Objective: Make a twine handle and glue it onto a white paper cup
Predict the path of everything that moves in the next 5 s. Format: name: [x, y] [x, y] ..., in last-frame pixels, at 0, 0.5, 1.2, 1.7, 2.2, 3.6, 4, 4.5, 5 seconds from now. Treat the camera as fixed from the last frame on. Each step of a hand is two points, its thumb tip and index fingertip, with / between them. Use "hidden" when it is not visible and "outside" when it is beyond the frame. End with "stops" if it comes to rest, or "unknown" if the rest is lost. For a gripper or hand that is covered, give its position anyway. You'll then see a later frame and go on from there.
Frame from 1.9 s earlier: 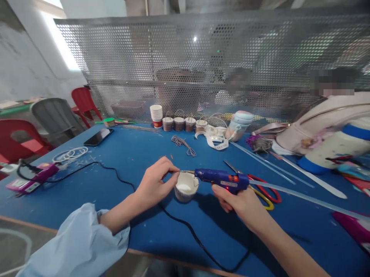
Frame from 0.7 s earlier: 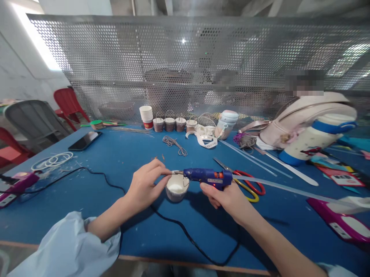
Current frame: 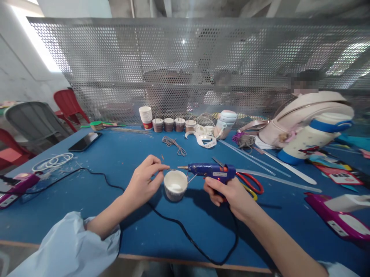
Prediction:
blue hot glue gun: [214, 172] [217, 166] [217, 167] [218, 168] [215, 168] [216, 168] [218, 170] [198, 186] [188, 191]
short piece of twine: [171, 168] [169, 162] [156, 161] [157, 158] [169, 164] [174, 175] [171, 177] [170, 176] [169, 178]
left hand: [161, 169]/[170, 169] [161, 167]/[165, 168] [163, 164]/[168, 157] [174, 159]/[176, 161] [177, 165]/[183, 160] [175, 169]/[185, 164] [171, 169]/[184, 163] [169, 171]/[182, 163] [168, 169]/[178, 163]
right hand: [204, 177]/[214, 191] [206, 170]/[205, 178] [206, 170]/[205, 179] [206, 171]/[206, 179] [204, 172]/[204, 180] [205, 171]/[204, 179] [209, 176]/[211, 185] [192, 187]/[199, 193] [186, 196]/[190, 201]

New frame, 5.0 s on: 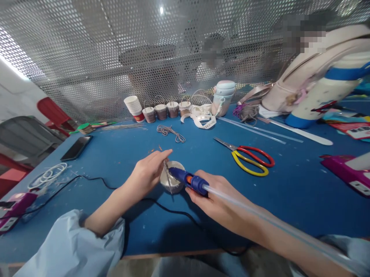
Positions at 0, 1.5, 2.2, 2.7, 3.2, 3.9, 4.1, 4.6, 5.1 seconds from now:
blue hot glue gun: [191, 181] [191, 172] [187, 172] [188, 168] [188, 167] [185, 179] [183, 180] [182, 180] [183, 177]
short piece of twine: [166, 171] [159, 171] [160, 175] stops
right hand: [189, 187]/[194, 191] [191, 181]/[188, 186] [185, 180]/[182, 181] [188, 176]/[184, 180] [186, 174]/[185, 180] [189, 188]/[190, 186] [189, 189]/[188, 188] [187, 187]/[187, 186] [185, 187]/[187, 186]

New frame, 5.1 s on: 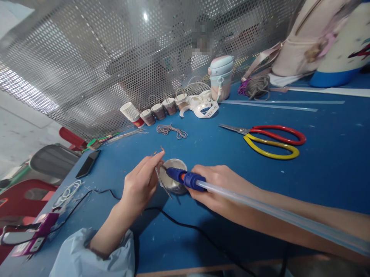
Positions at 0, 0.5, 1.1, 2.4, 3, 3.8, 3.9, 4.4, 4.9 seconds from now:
blue hot glue gun: [187, 178] [190, 166] [190, 168] [190, 167] [187, 168] [189, 166] stops
right hand: [191, 189]/[194, 187] [190, 176]/[189, 182] [190, 179]/[188, 184] [191, 179]/[187, 183] [187, 178]/[186, 184] [189, 176]/[184, 180] [189, 175]/[184, 179] [190, 175]/[187, 181] [188, 176]/[188, 181]

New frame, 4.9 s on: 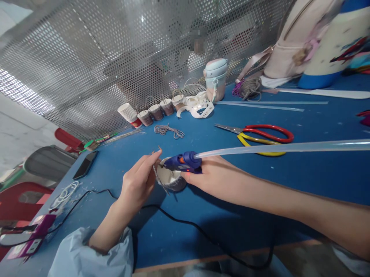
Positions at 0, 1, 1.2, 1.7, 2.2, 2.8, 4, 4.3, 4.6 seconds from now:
blue hot glue gun: [184, 162] [189, 161] [199, 147] [188, 146] [183, 149] [194, 143] [189, 153] stops
right hand: [184, 172]/[184, 178] [187, 171]/[186, 179] [191, 160]/[194, 171] [180, 164]/[187, 158] [178, 166]/[181, 158] [187, 152]/[189, 159] [189, 161]/[189, 160] [189, 162]/[190, 161] [189, 162]/[187, 159]

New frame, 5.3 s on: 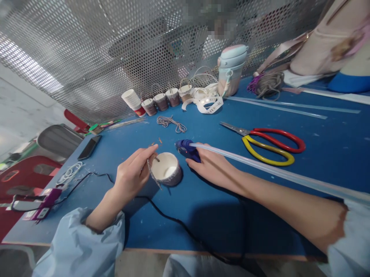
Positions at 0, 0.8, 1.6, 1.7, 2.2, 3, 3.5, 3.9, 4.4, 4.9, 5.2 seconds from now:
left hand: [152, 157]/[161, 148] [153, 156]/[161, 147] [151, 157]/[161, 147] [152, 156]/[161, 147] [152, 157]/[161, 147] [152, 157]/[160, 148] [152, 157]/[161, 147] [152, 158]/[161, 145] [154, 159]/[160, 141] [155, 159]/[156, 142] [156, 158]/[160, 148]

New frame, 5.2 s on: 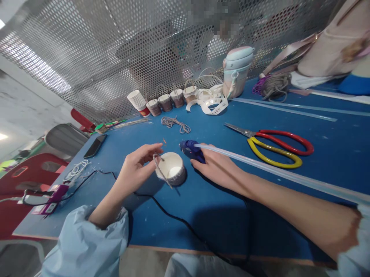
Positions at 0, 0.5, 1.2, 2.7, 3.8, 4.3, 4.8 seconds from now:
blue hot glue gun: [193, 150] [192, 150] [176, 146] stops
short piece of twine: [157, 165] [158, 159] [161, 153] [164, 156] [163, 151] [162, 157] [160, 159]
left hand: [161, 157]/[165, 147] [160, 157]/[164, 150] [155, 156]/[162, 153] [154, 164]/[162, 152] [162, 180]/[168, 160] [164, 183]/[166, 163] [164, 182]/[166, 163]
right hand: [192, 159]/[190, 154] [192, 158]/[192, 154] [204, 166]/[207, 162] [166, 185]/[169, 161] [173, 168]/[170, 151] [173, 162]/[162, 156] [168, 165]/[162, 165]

